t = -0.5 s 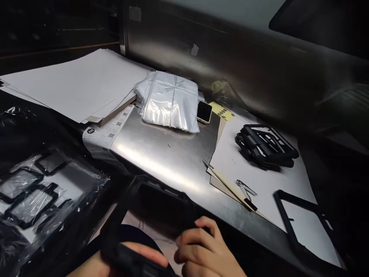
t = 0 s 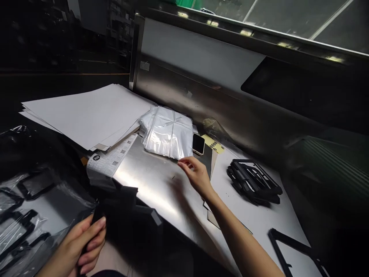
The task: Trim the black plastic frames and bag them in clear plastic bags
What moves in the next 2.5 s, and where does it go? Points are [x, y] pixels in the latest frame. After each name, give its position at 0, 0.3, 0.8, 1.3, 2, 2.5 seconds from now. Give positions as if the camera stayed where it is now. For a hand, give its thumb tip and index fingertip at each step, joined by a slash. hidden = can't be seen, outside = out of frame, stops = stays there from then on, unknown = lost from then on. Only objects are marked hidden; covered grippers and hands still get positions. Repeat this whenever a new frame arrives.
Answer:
black plastic frame: [127, 232] [131, 252] outside outside outside outside
clear plastic bag: hidden [166, 136] [168, 216] outside [154, 271] outside
right hand: [177, 162]/[175, 162] [173, 143]/[173, 142] [131, 266]/[139, 270] [175, 274]/outside outside outside

